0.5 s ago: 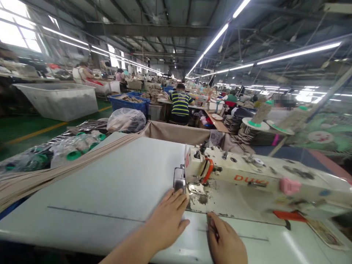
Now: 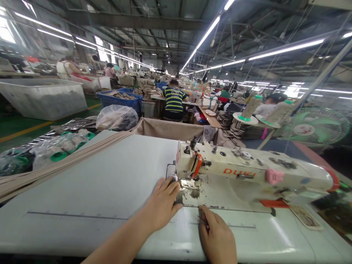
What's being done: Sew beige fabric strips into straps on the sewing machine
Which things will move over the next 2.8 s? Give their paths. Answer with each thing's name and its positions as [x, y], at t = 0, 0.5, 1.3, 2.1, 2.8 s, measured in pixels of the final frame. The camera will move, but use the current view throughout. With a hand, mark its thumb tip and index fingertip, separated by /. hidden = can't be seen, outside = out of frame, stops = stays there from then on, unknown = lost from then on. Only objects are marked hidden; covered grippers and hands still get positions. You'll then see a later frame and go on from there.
beige fabric strip: hidden hidden hidden [159, 162] [161, 176]
left hand: [181, 204]/[181, 186] [175, 190]/[180, 182] unknown

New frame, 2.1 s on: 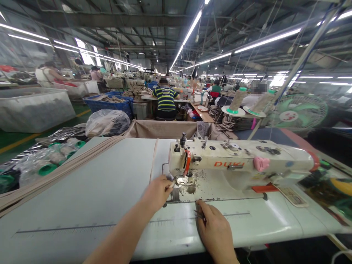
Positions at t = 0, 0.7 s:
beige fabric strip: [153, 163] [156, 177]
left hand: [171, 187]/[172, 189] [176, 210]/[178, 189]

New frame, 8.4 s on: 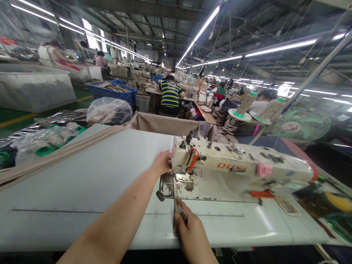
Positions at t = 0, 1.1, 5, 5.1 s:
beige fabric strip: [172, 149] [159, 148] hidden hidden
left hand: [172, 165]/[177, 157] [166, 157]/[164, 161] outside outside
right hand: [177, 212]/[174, 197] [178, 203]/[175, 201] [178, 208]/[178, 192] [178, 208]/[177, 192]

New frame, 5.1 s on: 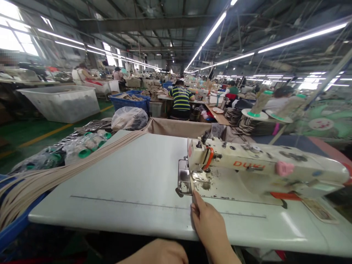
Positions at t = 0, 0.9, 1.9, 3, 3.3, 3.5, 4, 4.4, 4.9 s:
beige fabric strip: [193, 187] [194, 201] [188, 152] [188, 150] [187, 151] [185, 149] [175, 151] [169, 157] [175, 169]
left hand: outside [198, 212]/[195, 185] [197, 209]/[193, 184] [186, 172]/[191, 170] [190, 168]/[195, 167] [190, 168]/[195, 167] [186, 174]/[187, 174] [186, 179]/[186, 180] [190, 190]/[192, 187]
right hand: [196, 206]/[194, 191] [213, 206]/[208, 195] [212, 206]/[207, 196] [213, 207]/[207, 196] [213, 209]/[207, 197] [212, 207]/[207, 197] [213, 209]/[208, 198] [213, 209]/[208, 199] [214, 213]/[207, 200]

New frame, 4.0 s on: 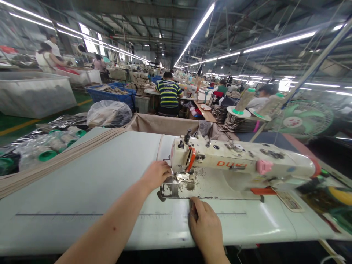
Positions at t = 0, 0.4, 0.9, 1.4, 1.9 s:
beige fabric strip: [159, 150] [152, 157] [158, 170] [150, 179] [132, 184]
small dark thread snips: [194, 211] [193, 211] [193, 211] [193, 214] [235, 241]
left hand: [171, 174]/[172, 175] [169, 180]/[170, 181] [173, 192]/[176, 188] [180, 214]/[182, 193] [178, 212]/[179, 205]
right hand: [196, 210]/[191, 199] [197, 211]/[191, 200] [197, 214]/[191, 201] [197, 216]/[191, 203] [240, 234]/[231, 230]

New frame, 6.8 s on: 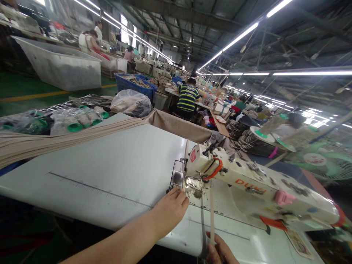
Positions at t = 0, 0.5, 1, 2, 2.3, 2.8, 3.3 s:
beige fabric strip: [185, 165] [185, 161] [187, 154] [185, 151] [184, 150] [184, 149] [174, 149]
beige fabric strip: hidden hidden [206, 218] [185, 202] [185, 200] [185, 198] [188, 198]
small dark thread snips: hidden hidden [214, 254] [190, 227] [189, 225] [190, 219] [193, 219]
left hand: [184, 204]/[186, 200] [182, 197]/[186, 193] [180, 195]/[185, 188] unknown

